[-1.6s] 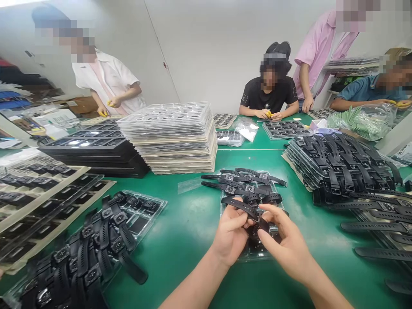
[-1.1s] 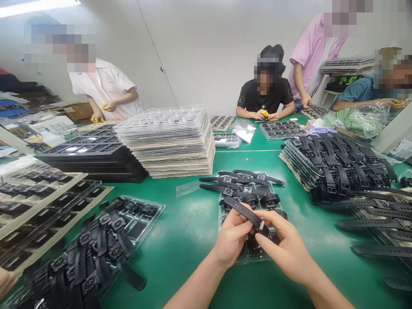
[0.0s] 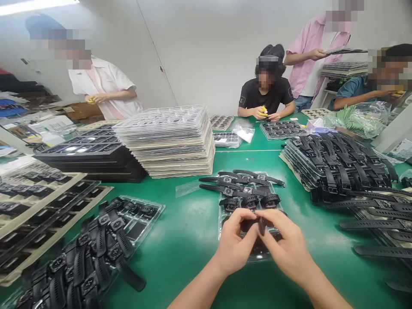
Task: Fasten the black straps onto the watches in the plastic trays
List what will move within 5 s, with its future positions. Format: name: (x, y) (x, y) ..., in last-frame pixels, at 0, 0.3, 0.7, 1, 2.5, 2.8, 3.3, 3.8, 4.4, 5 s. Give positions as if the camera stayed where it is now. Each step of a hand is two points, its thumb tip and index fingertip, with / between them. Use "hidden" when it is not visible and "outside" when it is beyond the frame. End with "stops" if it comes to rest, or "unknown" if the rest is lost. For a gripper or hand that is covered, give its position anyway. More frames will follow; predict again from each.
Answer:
black smartwatch with strap: (256, 227) (259, 222) (258, 221) (259, 220) (259, 219) (259, 218) (259, 221) (254, 226) (264, 223) (266, 221)
left hand: (258, 225)/(255, 221) (256, 225)/(257, 222) (255, 223)/(255, 220) (257, 222)/(254, 219) (261, 220)/(248, 219) (259, 220)/(244, 218) (260, 219)/(243, 219) (254, 221)/(241, 217) (257, 230)/(252, 216) (260, 238)/(260, 217)
right hand: (260, 227)/(253, 214) (267, 218)/(259, 215) (268, 212)/(262, 212) (269, 211)/(264, 210) (264, 219)/(260, 216) (263, 216)/(260, 214) (263, 221)/(257, 217) (261, 231)/(252, 213) (260, 224)/(257, 224) (271, 216)/(270, 217)

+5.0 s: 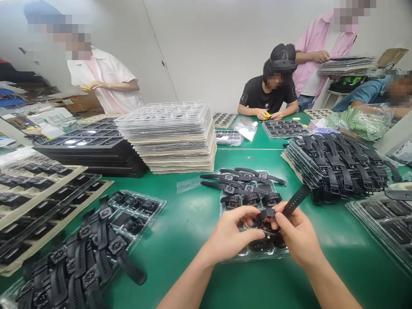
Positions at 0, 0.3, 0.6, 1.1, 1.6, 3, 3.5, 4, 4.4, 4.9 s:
black smartwatch with strap: (269, 219) (266, 219) (258, 224) (261, 218) (267, 221) (266, 223) stops
left hand: (262, 236)/(263, 215) (261, 229)/(264, 209) (266, 232)/(267, 221) (260, 226)/(262, 221) (267, 228)/(262, 217) (265, 229)/(264, 214) stops
right hand: (274, 214)/(273, 216) (265, 219)/(263, 221) (261, 222)/(260, 223) (263, 219)/(261, 219) (267, 210)/(266, 214) (266, 218)/(264, 219) (266, 219)/(265, 223) (272, 219)/(273, 195) (281, 217)/(271, 219) (272, 220)/(264, 222)

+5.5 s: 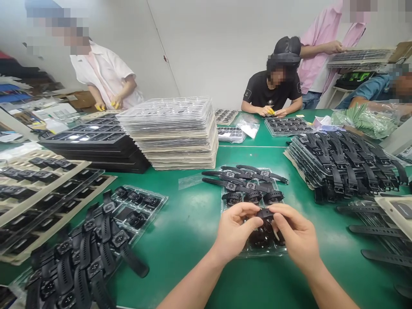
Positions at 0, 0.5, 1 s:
black smartwatch with strap: (266, 219) (271, 227) (273, 236)
left hand: (264, 221)/(260, 213) (264, 230)/(270, 226) (260, 235)/(265, 243)
right hand: (274, 215)/(268, 212) (262, 231)/(258, 220) (262, 238)/(264, 232)

